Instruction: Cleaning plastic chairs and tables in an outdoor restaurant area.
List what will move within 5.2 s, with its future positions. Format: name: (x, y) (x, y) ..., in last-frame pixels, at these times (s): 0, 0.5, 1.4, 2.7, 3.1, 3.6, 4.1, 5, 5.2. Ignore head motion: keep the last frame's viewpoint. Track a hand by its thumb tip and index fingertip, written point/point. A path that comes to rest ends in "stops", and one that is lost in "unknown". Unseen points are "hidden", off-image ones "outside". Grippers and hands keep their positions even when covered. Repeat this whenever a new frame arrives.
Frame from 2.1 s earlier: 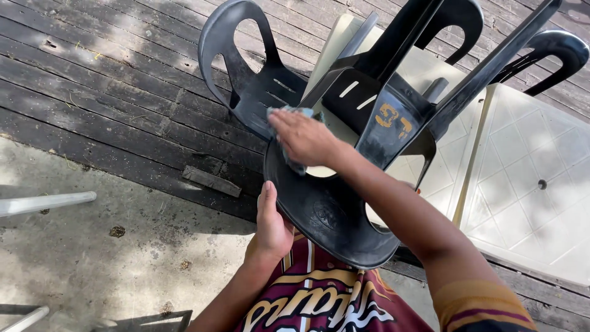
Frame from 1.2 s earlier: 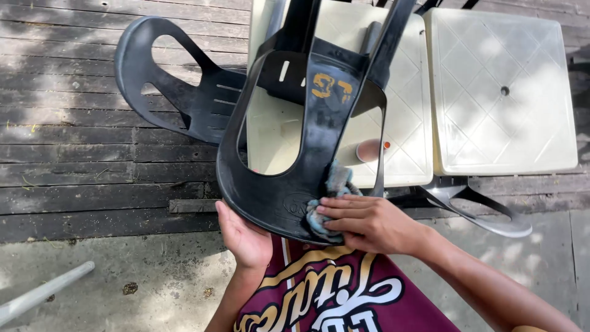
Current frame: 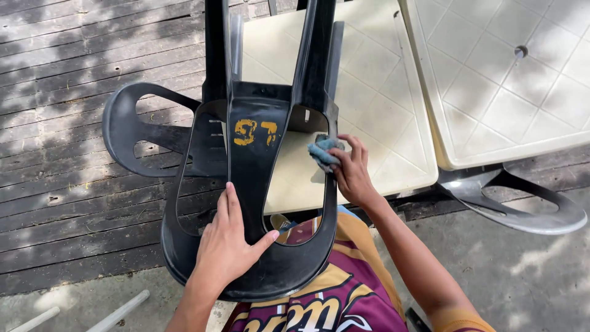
black plastic chair with yellow marking: (261, 129) (260, 120) (247, 133) (236, 144) (231, 149) (254, 160) (264, 158) (276, 130) (274, 126)
blue and gray striped cloth: (324, 152) (324, 117) (294, 111) (328, 129) (240, 80) (286, 124) (284, 130) (338, 83) (323, 37)
left hand: (274, 232)/(225, 187) (314, 269)/(273, 204) (302, 218)/(280, 214) (249, 178)/(206, 147) (223, 148)/(187, 117) (284, 147)/(243, 112) (272, 132)/(237, 115) (314, 95)/(291, 123) (305, 95)/(286, 120)
right hand: (331, 164)/(327, 150) (339, 132)/(335, 118) (305, 118)/(308, 110) (325, 134)/(327, 98) (242, 113)/(234, 73) (279, 126)/(282, 113) (275, 134)/(270, 112) (354, 97)/(354, 69) (340, 48)/(344, 10)

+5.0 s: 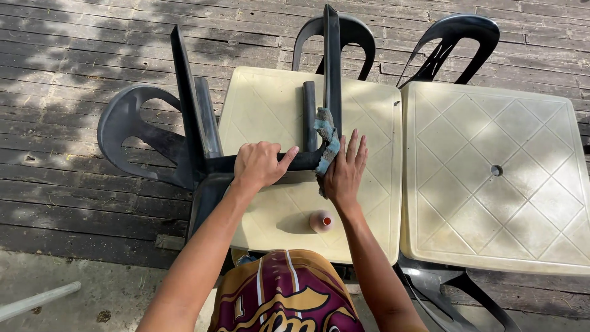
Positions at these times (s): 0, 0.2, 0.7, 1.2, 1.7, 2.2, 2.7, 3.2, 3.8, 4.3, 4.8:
black plastic chair with yellow marking: (254, 166) (253, 162) (244, 156) (241, 155) (242, 158) (216, 169) (200, 161) (218, 162) (200, 177) (217, 162) (240, 164)
blue and gray striped cloth: (325, 143) (324, 101) (301, 114) (290, 61) (293, 143) (290, 169) (254, 156) (247, 164) (230, 154) (268, 156) (311, 168)
left hand: (296, 148)/(271, 164) (288, 146)/(267, 160) (257, 131)/(247, 141) (246, 127)/(234, 140) (242, 126)/(232, 142) (282, 141)/(252, 125) (174, 90)/(159, 105) (165, 118)/(166, 132) (182, 119)/(187, 128) (176, 115)/(181, 130) (192, 122)/(193, 134)
right hand: (336, 159)/(342, 136) (337, 115)/(347, 87) (300, 145)/(292, 114) (290, 85)/(287, 58) (293, 153)/(305, 124) (296, 177)/(292, 147) (251, 164)/(255, 132) (246, 175)/(239, 142) (218, 160)/(214, 125) (267, 168)/(266, 140) (295, 182)/(310, 159)

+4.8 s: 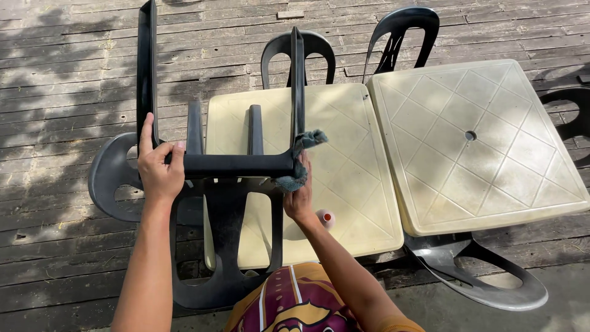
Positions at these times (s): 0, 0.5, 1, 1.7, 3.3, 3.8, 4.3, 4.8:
black plastic chair with yellow marking: (230, 175) (237, 176) (244, 177) (221, 181) outside outside outside outside
blue and gray striped cloth: (299, 161) (307, 154) (312, 92) (287, 168) outside outside outside outside
left hand: (178, 144)/(180, 156) (258, 152)/(243, 167) (258, 158)/(245, 171) (256, 174)/(250, 155) outside outside outside outside
right hand: (287, 178)/(296, 153) (301, 168)/(303, 146) (308, 111)/(307, 93) (243, 195)/(251, 151) outside outside outside outside

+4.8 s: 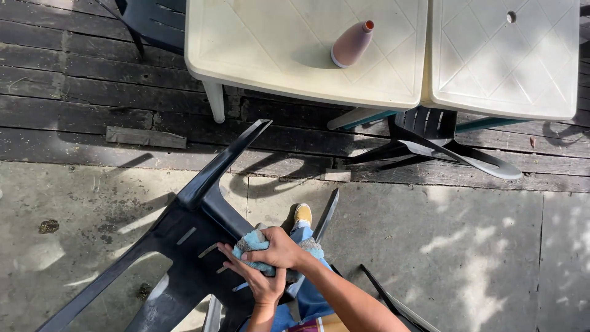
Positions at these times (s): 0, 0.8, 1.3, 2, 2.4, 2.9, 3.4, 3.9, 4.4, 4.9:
black plastic chair with yellow marking: (203, 249) (285, 187) (290, 201) (266, 196) (253, 200) (255, 179) (290, 148) (330, 135) (317, 141) (307, 157)
blue and gray striped cloth: (269, 251) (311, 204) (323, 210) (310, 205) (306, 215) (315, 157) (312, 120) (363, 170) (346, 181) (361, 182)
left hand: (284, 260)/(231, 247) (314, 219)/(276, 203) (266, 255)/(246, 257) (199, 280)/(186, 284) (172, 286)/(168, 294) (172, 312)/(164, 314) (283, 259)/(292, 262) (333, 223)/(339, 220) (314, 225)/(314, 223) (282, 222)/(283, 219)
right hand: (247, 260)/(245, 253) (283, 210)/(297, 207) (300, 213)/(315, 210) (289, 208)/(300, 205) (290, 217)/(293, 212) (304, 162)/(315, 160) (309, 128)/(308, 139) (356, 179)/(353, 179) (343, 185)/(341, 185) (356, 191)/(347, 188)

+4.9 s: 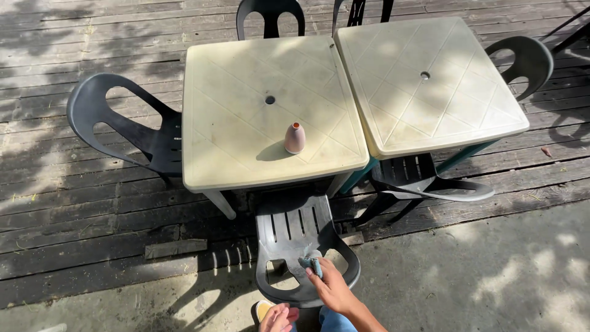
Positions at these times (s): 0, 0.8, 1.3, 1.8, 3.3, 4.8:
blue and gray striped cloth: (312, 263) (242, 265) (194, 242) (148, 245) (261, 220) (224, 225)
pink vase: (294, 138) (294, 138) (294, 138) (294, 138) (294, 138) (184, 115)
left hand: (285, 310)/(288, 307) (241, 298)/(239, 271) (174, 252)/(188, 232) (131, 290)/(156, 268) (274, 172)/(273, 148) (205, 136)/(210, 110)
right hand: (308, 273)/(304, 271) (238, 285)/(237, 251) (198, 257)/(230, 227) (152, 227)/(149, 212) (253, 202)/(259, 196) (229, 208)/(232, 199)

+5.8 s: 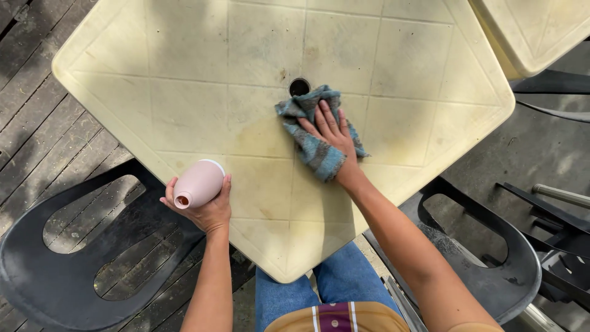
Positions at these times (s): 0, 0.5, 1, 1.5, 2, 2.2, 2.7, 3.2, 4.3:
blue and gray striped cloth: (318, 131) (298, 136) (418, 146) (378, 178) (219, 158) (231, 133) (406, 171) (263, 140) (426, 118)
pink vase: (199, 184) (201, 186) (199, 184) (208, 182) (153, 233) (157, 221) (235, 157) (199, 149) (204, 148)
left hand: (231, 173)/(177, 176) (230, 175)/(176, 180) (230, 171)/(165, 185) (238, 179)/(177, 186) (200, 212)/(159, 220) (203, 207)/(160, 209) (263, 164)/(216, 144) (224, 155)/(184, 153) (225, 154)/(190, 160)
right hand: (300, 139)/(300, 112) (280, 139)/(284, 115) (393, 156)/(408, 131) (349, 192)/(364, 166) (205, 176)/(196, 144) (218, 147)/(214, 120) (381, 173)/(411, 148) (245, 159)/(240, 128) (410, 123)/(425, 99)

